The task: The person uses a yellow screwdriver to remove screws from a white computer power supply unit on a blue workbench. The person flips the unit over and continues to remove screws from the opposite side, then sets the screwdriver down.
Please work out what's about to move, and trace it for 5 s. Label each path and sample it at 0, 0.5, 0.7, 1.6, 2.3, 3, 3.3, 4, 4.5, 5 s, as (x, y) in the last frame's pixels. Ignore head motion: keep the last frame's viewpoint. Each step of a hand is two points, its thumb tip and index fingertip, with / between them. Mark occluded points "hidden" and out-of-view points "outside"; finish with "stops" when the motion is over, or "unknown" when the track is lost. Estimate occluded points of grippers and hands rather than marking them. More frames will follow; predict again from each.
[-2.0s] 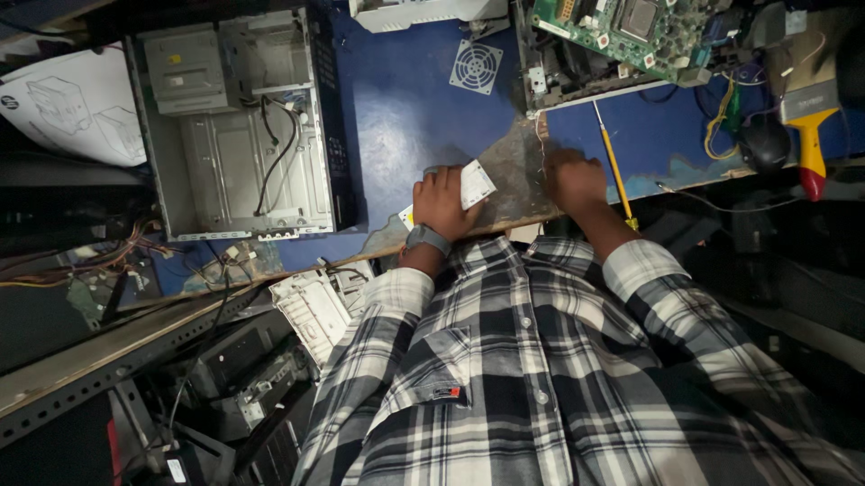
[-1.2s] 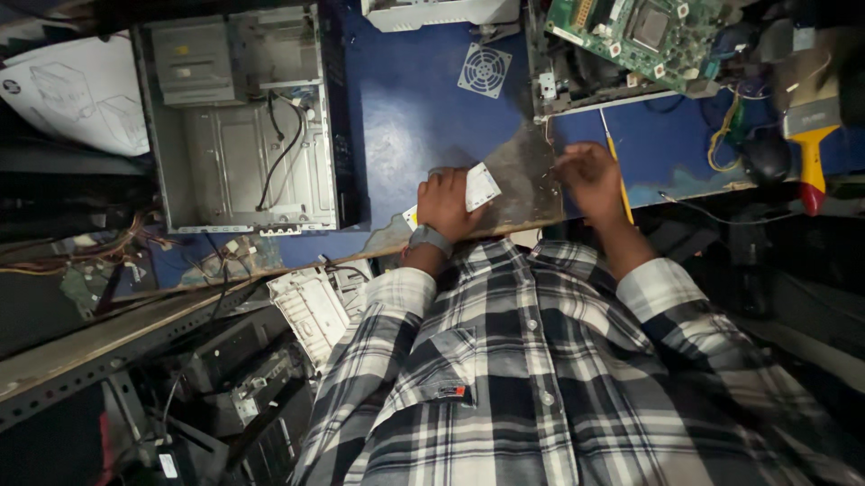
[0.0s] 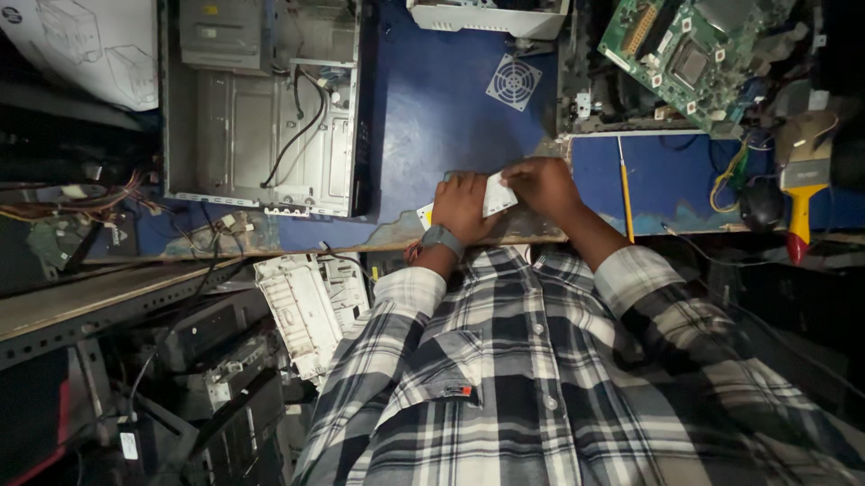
long yellow screwdriver: (627, 205) (627, 205) (627, 205) (627, 205) (627, 205) (627, 205) (627, 205) (630, 216) (631, 219) (671, 264)
right hand: (504, 181)/(505, 172) (508, 184)/(505, 175) (508, 179)/(507, 172) (507, 179)/(505, 174) (509, 175)/(509, 174) (509, 177)/(510, 172) (507, 181)/(507, 171) (608, 232)/(652, 216) (619, 249)/(624, 252) (707, 319)/(734, 302)

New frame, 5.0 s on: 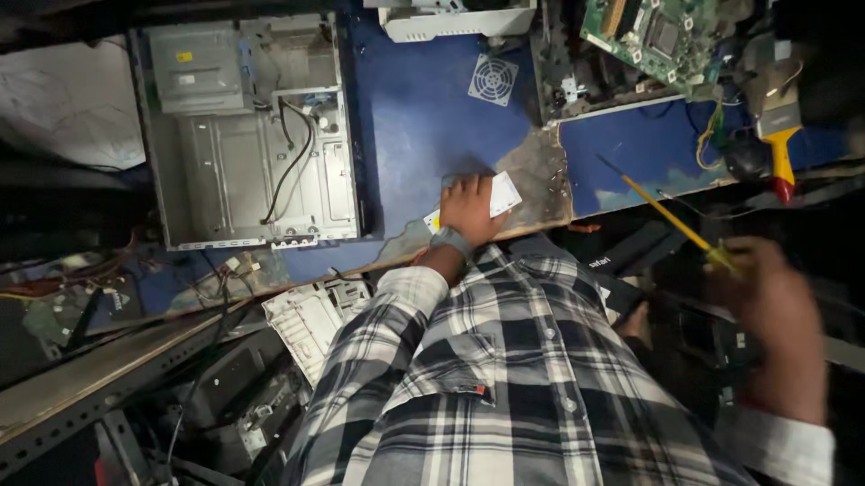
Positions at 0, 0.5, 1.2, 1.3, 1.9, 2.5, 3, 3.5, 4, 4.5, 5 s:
long yellow screwdriver: (680, 225) (626, 206) (596, 188) (596, 187) (595, 184) (584, 184) (569, 181) (560, 182) (568, 172) (569, 176) (574, 179)
left hand: (505, 213)/(489, 180) (513, 209)/(495, 175) (516, 211)/(499, 172) (516, 210)/(499, 172) (516, 210)/(500, 172) (516, 208)/(500, 173) (516, 206)/(500, 169) stops
right hand: (717, 273)/(738, 251) (672, 231)/(689, 218) (630, 207)/(642, 194) (629, 204)/(642, 193) (626, 202)/(640, 188) (617, 203)/(626, 189) (611, 195)/(610, 186) (588, 186)/(596, 177) (592, 182)/(628, 174) (595, 180)/(621, 179) (609, 198)/(628, 185)

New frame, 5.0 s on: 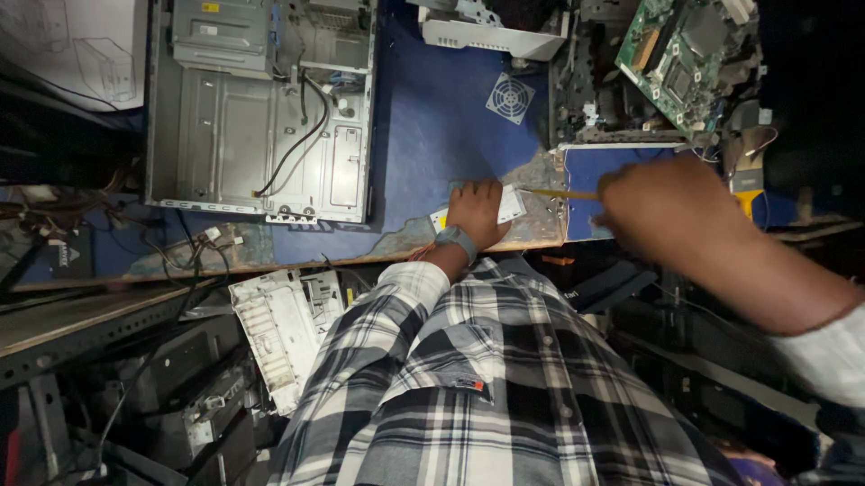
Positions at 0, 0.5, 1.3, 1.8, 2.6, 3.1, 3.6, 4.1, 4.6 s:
long yellow screwdriver: (585, 196) (561, 189) (573, 176) (573, 172) (577, 183) stops
right hand: (612, 220)/(631, 211) (606, 208)/(599, 202) (615, 185)/(632, 181) (603, 178)/(625, 168) (595, 200)/(609, 176) (615, 181)/(627, 175) (612, 187)/(627, 187) (600, 192)/(637, 189) (627, 192)/(636, 187)

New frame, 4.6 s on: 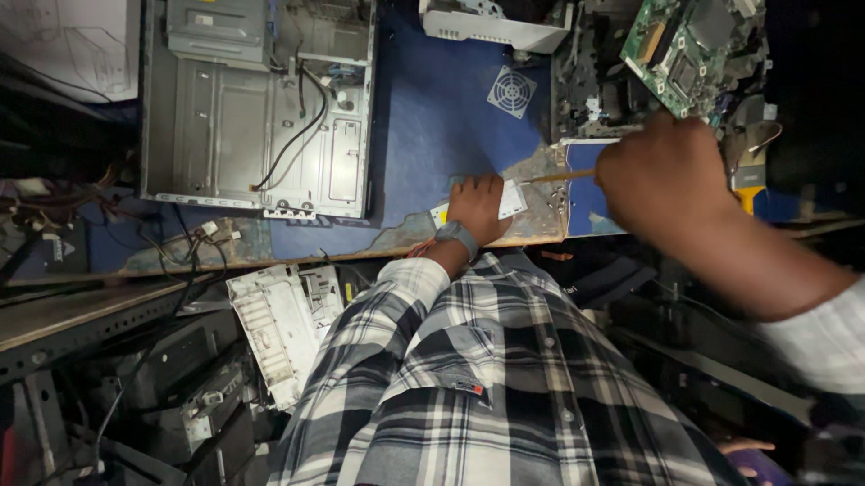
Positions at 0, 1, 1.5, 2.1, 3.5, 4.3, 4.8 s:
long yellow screwdriver: (582, 174) (621, 191) (604, 253) (544, 245) (531, 221) (563, 189) (526, 212)
white power supply unit: (478, 207) (479, 206) (474, 210) (466, 212) stops
left hand: (509, 215)/(499, 179) (505, 218)/(498, 179) (509, 222)/(489, 187) (490, 224)/(480, 190) (486, 233)/(473, 199) stops
right hand: (630, 188)/(639, 182) (645, 198)/(693, 209) (611, 282)/(621, 281) (554, 233)/(564, 227) (547, 223)/(556, 204) (556, 205)/(555, 200) (543, 223)/(544, 209)

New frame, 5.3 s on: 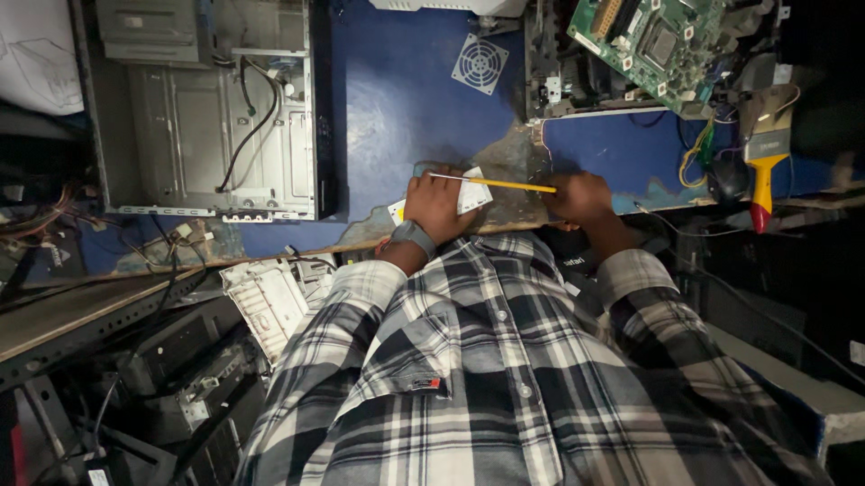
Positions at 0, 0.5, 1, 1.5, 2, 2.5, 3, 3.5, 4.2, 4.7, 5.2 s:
long yellow screwdriver: (520, 186) (517, 188) (515, 189) (528, 186) (562, 172) (503, 203) (480, 193) (489, 219) (501, 233) (510, 243) (519, 227)
left hand: (475, 210)/(460, 175) (473, 210)/(459, 177) (474, 209)/(457, 178) (472, 208)/(461, 175) (454, 225)/(440, 169) (473, 232)/(483, 231) (427, 201)/(438, 200) (378, 183)/(386, 178) (387, 196)/(393, 194) (391, 195)/(397, 191) (396, 190)/(400, 176)
right hand: (544, 199)/(540, 184) (532, 200)/(538, 184) (529, 200)/(540, 183) (549, 188)/(554, 175) (551, 195)/(548, 195) (489, 228)/(489, 225) (497, 237)/(498, 228) (527, 253)/(519, 230) (550, 258)/(533, 261) (555, 279)/(544, 272) (566, 264)/(560, 249)

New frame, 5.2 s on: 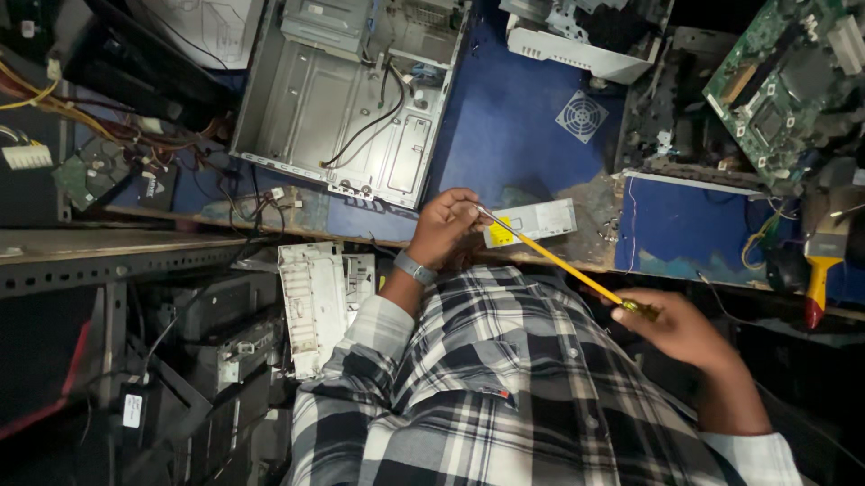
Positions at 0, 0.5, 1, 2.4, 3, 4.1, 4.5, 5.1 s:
long yellow screwdriver: (574, 273) (579, 269) (590, 271) (588, 248) (530, 220) (539, 213) (547, 204) (542, 204)
left hand: (472, 209)/(477, 198) (490, 266)/(478, 205) (497, 253)/(491, 214) (508, 254)/(499, 213) (511, 249)/(503, 209) stops
right hand: (617, 317)/(610, 303) (621, 318)/(615, 300) (634, 315)/(637, 298) (638, 283)/(638, 253) (575, 231)/(582, 231) (567, 216)/(568, 195) (578, 197)/(587, 183) (587, 207)/(594, 203)

